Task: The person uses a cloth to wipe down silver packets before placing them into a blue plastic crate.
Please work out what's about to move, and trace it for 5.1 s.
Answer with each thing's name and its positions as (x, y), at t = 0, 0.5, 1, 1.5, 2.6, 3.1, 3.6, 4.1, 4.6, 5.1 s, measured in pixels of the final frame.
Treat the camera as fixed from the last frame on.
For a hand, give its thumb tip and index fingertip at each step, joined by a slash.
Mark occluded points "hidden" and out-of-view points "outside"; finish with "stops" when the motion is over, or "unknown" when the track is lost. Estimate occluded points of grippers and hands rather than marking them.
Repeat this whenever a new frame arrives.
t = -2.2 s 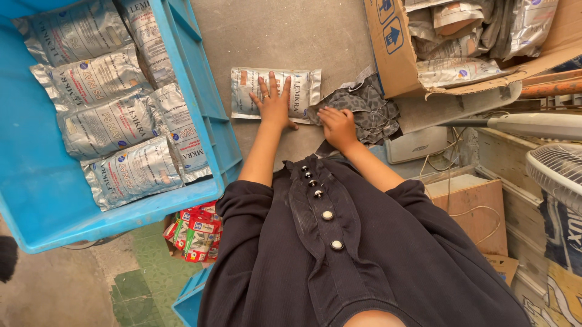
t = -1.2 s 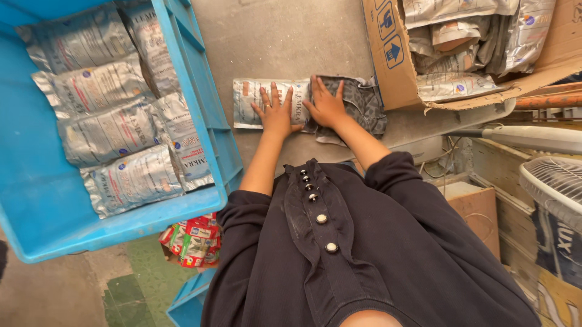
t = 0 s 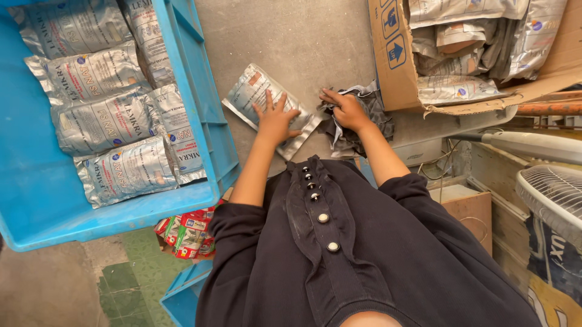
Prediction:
grey patterned cloth: (356, 119) (347, 121) (349, 114) (326, 115) (320, 98) (326, 95) (331, 99) (326, 85) (316, 73) (314, 67)
left hand: (305, 139)/(303, 116) (303, 145)/(278, 96) (303, 145)/(279, 96) (293, 144)/(271, 95) (300, 143)/(267, 93) (299, 143)/(267, 93) (304, 134)/(260, 89) (297, 134)/(262, 87) (300, 132)/(261, 85) (302, 131)/(260, 84)
right hand: (336, 111)/(315, 89) (300, 148)/(292, 123) (320, 148)/(298, 124) (271, 141)/(263, 117) (263, 113)/(260, 83) (271, 132)/(266, 98) (286, 157)/(280, 119) (267, 133)/(265, 88) (249, 97)/(260, 54) (248, 81)/(253, 44)

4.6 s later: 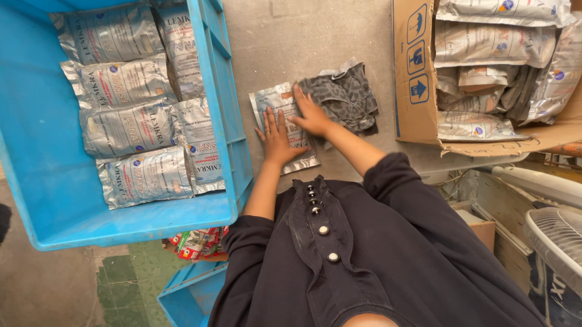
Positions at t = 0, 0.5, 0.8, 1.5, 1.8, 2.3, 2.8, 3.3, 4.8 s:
silver foil packet: (284, 128) (283, 128) (283, 129) (295, 131) stops
grey patterned cloth: (337, 100) (336, 93) (346, 93) (352, 93) (355, 87) (354, 86) (354, 87) (358, 100) (339, 90)
left hand: (316, 153)/(282, 105) (317, 152)/(281, 105) (316, 154)/(283, 105) (320, 166)/(300, 110) (318, 162)/(299, 108) (321, 163)/(299, 108) (319, 162)/(299, 108) (320, 163)/(299, 108) (320, 163)/(287, 107)
right hand: (271, 118)/(284, 77) (271, 102)/(278, 67) (291, 124)/(289, 92) (293, 126)/(297, 94) (299, 123)/(299, 91) (290, 109)/(297, 80) (298, 107)/(301, 85) (308, 134)/(309, 107) (276, 114)/(277, 88)

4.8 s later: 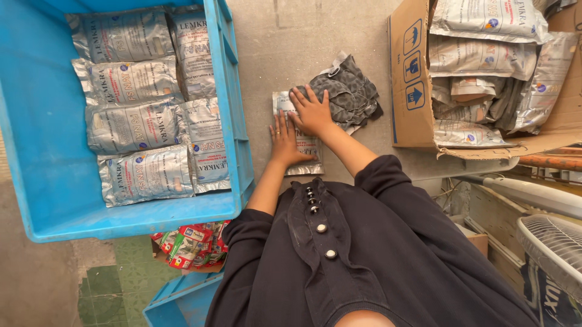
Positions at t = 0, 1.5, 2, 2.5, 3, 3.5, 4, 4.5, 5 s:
silver foil packet: (297, 132) (295, 140) (294, 139) (295, 145) (296, 145) (299, 145) (296, 145) stops
grey patterned cloth: (342, 95) (359, 108) (360, 108) (360, 114) (359, 115) (361, 111) (363, 114) (331, 129) (334, 124)
left hand: (322, 166)/(292, 110) (318, 168)/(311, 120) (318, 169)/(310, 120) (314, 174)/(313, 125) (311, 167)/(290, 133) (314, 167)/(292, 132) (315, 168)/(293, 134) (311, 168)/(288, 136) (311, 168)/(286, 136)
right hand: (282, 116)/(283, 92) (301, 119)/(304, 103) (307, 122)/(307, 109) (314, 145)/(315, 125) (294, 135)/(295, 122) (304, 130)/(307, 112) (341, 109)/(338, 105) (288, 156)/(286, 147) (287, 143)/(291, 122)

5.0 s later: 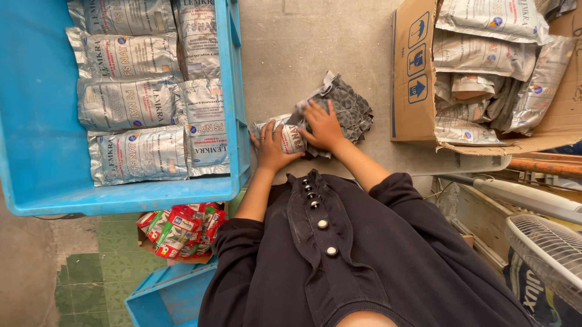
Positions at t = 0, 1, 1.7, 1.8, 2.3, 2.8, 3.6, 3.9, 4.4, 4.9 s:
silver foil packet: (293, 134) (293, 134) (293, 132) (295, 131) (296, 127) (298, 126) (303, 124) (302, 121) stops
grey patterned cloth: (336, 114) (329, 117) (353, 128) (358, 128) (360, 129) (357, 133) (351, 156) (348, 150) (351, 144) (354, 140)
left hand: (309, 158)/(286, 123) (309, 156)/(280, 116) (311, 156)/(281, 117) (313, 153)/(282, 117) (316, 150)/(282, 115) (316, 150)/(284, 115) (320, 147)/(289, 116) (316, 148)/(288, 116) (313, 154)/(288, 114) (314, 155)/(290, 111)
right hand: (287, 130)/(292, 109) (271, 137)/(273, 121) (309, 151)/(303, 128) (312, 135)/(311, 113) (313, 138)/(310, 116) (333, 119)/(360, 99) (312, 165)/(322, 135) (310, 136)/(319, 109) (310, 125)/(319, 102) (304, 134)/(307, 107)

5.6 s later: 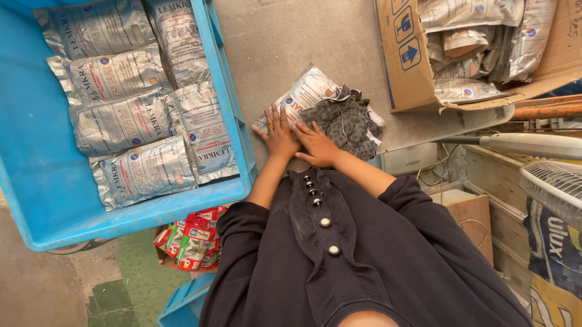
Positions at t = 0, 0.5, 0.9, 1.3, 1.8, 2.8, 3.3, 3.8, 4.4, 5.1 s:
silver foil packet: (298, 108) (298, 108) (298, 108) (297, 106) (296, 103) (296, 101) (296, 100) (294, 98) (289, 94) (286, 95)
grey patterned cloth: (343, 124) (344, 124) (345, 120) (342, 124) (346, 119) (353, 115) (351, 107) (349, 103) (336, 87) (329, 80)
left hand: (301, 134)/(283, 101) (318, 143)/(284, 103) (317, 141)/(284, 102) (312, 141)/(283, 100) (319, 135)/(282, 99) (319, 133)/(283, 98) stops
right hand: (286, 163)/(282, 126) (301, 148)/(293, 123) (300, 116)/(297, 95) (295, 143)/(285, 118) (303, 119)/(306, 90) (310, 112)/(322, 84) (310, 99)/(321, 69) (307, 87)/(322, 57) (282, 83)/(289, 56) (280, 68)/(286, 51)

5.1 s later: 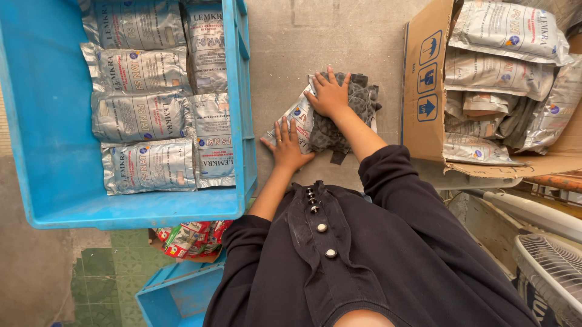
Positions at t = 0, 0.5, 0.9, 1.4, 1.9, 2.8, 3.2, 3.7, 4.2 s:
silver foil packet: (300, 120) (308, 136) (306, 139) (307, 137) (308, 134) (305, 129) stops
grey patterned cloth: (345, 114) (368, 155) (369, 163) (369, 171) (375, 171) (361, 162) (366, 162) (361, 156) (364, 150)
left hand: (321, 160)/(294, 117) (295, 158)/(303, 121) (316, 163)/(298, 122) (332, 159)/(304, 108) (332, 135)/(296, 109) (333, 133)/(323, 102) (331, 133)/(324, 103) (328, 136)/(320, 99) (327, 135)/(318, 100)
right hand: (299, 94)/(309, 77) (332, 142)/(332, 121) (331, 143)/(324, 134) (335, 163)/(329, 142) (362, 132)/(360, 130) (323, 149)/(319, 132) (321, 175)/(327, 143) (314, 149)/(320, 119) (317, 139)/(330, 106)

